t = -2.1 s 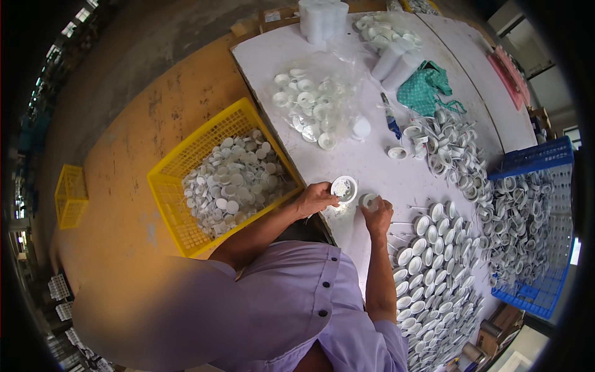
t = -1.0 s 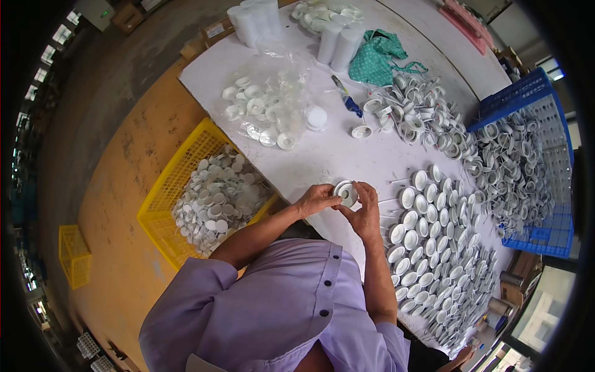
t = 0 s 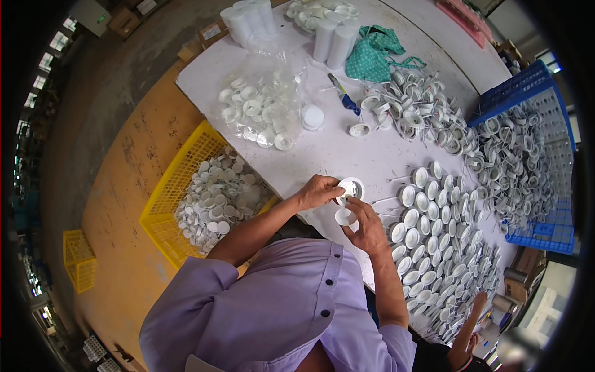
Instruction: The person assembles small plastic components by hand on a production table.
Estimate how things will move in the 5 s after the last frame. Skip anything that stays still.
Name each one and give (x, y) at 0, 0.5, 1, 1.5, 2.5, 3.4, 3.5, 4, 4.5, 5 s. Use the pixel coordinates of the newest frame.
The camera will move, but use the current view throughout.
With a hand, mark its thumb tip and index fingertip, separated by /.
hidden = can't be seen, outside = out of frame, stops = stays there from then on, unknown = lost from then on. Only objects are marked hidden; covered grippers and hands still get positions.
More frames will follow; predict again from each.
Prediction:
white round lamp housing with wire: (351, 191) (352, 190) (354, 195) (354, 202) (449, 259) (456, 256) hidden hidden hidden hidden
white plastic reflector cup: (346, 217) (362, 201) (354, 195) (354, 202) (449, 259) (456, 256) hidden hidden hidden hidden
white round lamp housing with wire: hidden hidden hidden hidden (484, 193) (484, 193) (484, 193) (479, 195) (492, 204) (440, 224)
left hand: (344, 192)/(346, 191) (346, 186)/(349, 188) (347, 196)/(353, 190) (347, 204)/(350, 202) (370, 225)/(369, 224) (360, 229)/(359, 228) (358, 229)/(358, 228) (351, 224)/(351, 224) (361, 227)/(360, 225) (409, 232)/(418, 214)
right hand: (345, 224)/(350, 206) (354, 214)/(371, 189) (362, 200)/(372, 189) (363, 207)/(368, 200) (444, 257)/(456, 259) (456, 251)/(465, 253) (465, 243)/(472, 244) (477, 201)/(477, 204) (490, 211)/(486, 210) (441, 225)/(440, 218)

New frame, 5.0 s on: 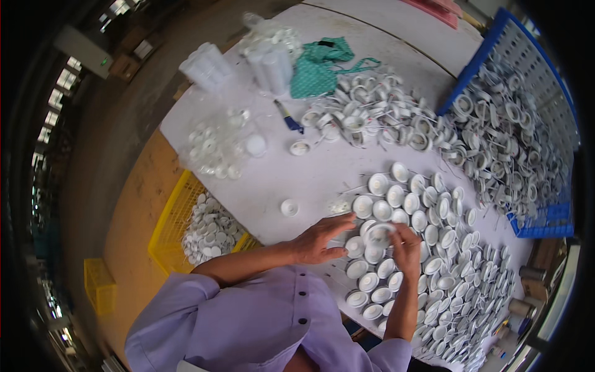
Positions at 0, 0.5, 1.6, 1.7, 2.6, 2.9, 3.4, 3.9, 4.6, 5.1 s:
white round lamp housing with wire: (381, 234) (283, 244) (266, 212) (268, 212) (284, 219) (285, 216) (281, 217) (289, 222) (297, 225) (326, 235)
white plastic reflector cup: (290, 207) (290, 207) (301, 210) (299, 212) (310, 227) (293, 223) (289, 217) (294, 222) (301, 225) (328, 235)
left hand: (343, 246)/(351, 226) (280, 253)/(287, 248) (268, 222)/(274, 218) (270, 221)/(275, 217) (295, 222)/(298, 215) (289, 215)/(296, 218) (288, 225)/(296, 218) (290, 229)/(299, 224) (296, 232)/(306, 228) (322, 240)/(325, 239)
right hand: (395, 235)/(392, 227) (305, 230)/(306, 220) (302, 221)/(311, 203) (301, 222)/(310, 204) (310, 236)/(321, 219) (293, 234)/(305, 214) (292, 228)/(307, 211) (301, 225)/(308, 222) (309, 231)/(314, 229) (318, 247)/(338, 224)

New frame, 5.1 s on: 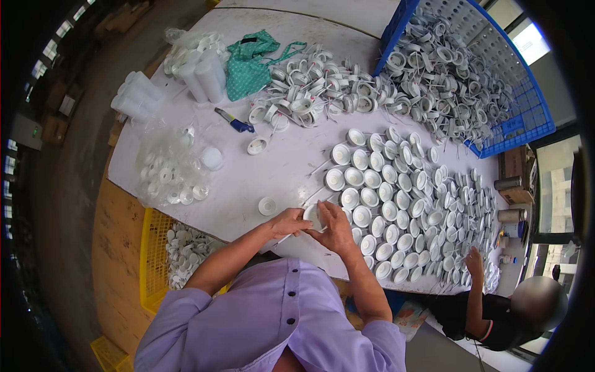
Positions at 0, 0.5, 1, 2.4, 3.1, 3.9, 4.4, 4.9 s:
white round lamp housing with wire: (315, 217) (393, 162) (389, 159) hidden hidden hidden hidden hidden
white plastic reflector cup: (315, 217) (393, 162) (389, 159) hidden hidden hidden hidden hidden
white round lamp housing with wire: hidden hidden hidden (317, 182) (250, 214) (251, 219) (265, 217) (280, 214)
white plastic reflector cup: (267, 206) (267, 206) (267, 206) (267, 206) (267, 206) (278, 200) (265, 217) (279, 214)
left hand: (311, 224)/(312, 222) (300, 224)/(300, 221) (294, 227)/(295, 225) (313, 203)/(304, 169) (251, 228)/(257, 222) (247, 228)/(252, 223) (262, 225)/(268, 219) (274, 221)/(279, 216)
right hand: (311, 231)/(321, 203) (385, 166)/(399, 159) (387, 158)/(400, 151) (332, 181)/(325, 174) (286, 207)/(293, 193) (279, 212)/(285, 191) (268, 232)/(276, 203) (287, 217)/(289, 209)

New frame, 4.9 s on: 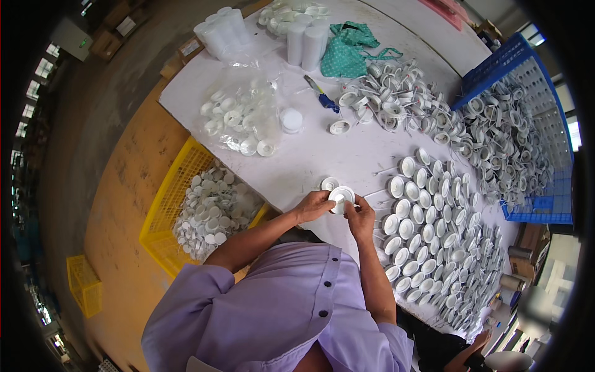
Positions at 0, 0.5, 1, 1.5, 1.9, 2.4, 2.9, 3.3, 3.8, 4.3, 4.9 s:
white round lamp housing with wire: (341, 199) (349, 203) (360, 213) (448, 241) (452, 220) (447, 207) hidden hidden hidden hidden hidden
white plastic reflector cup: (341, 199) (350, 203) (360, 213) (450, 241) (454, 220) (449, 207) hidden hidden hidden hidden hidden
white round lamp housing with wire: hidden hidden hidden hidden hidden hidden hidden (454, 152) (432, 180) (373, 202) (315, 180)
left hand: (335, 203)/(339, 200) (345, 206)/(348, 207) (352, 215)/(350, 217) (367, 220)/(366, 218) (352, 221)/(351, 221) (348, 223)/(348, 222) (341, 222)/(341, 220) (337, 223)/(335, 220) (401, 204)/(405, 180) (368, 224)/(372, 201) (314, 195)/(314, 180)
right hand: (348, 204)/(350, 198) (356, 208)/(359, 202) (353, 225)/(371, 201) (440, 241)/(456, 237) (446, 219)/(459, 215) (441, 209)/(452, 202) (458, 165)/(460, 167) (456, 155)/(451, 162) (439, 186)/(432, 186) (384, 204)/(375, 202) (358, 191)/(360, 184)

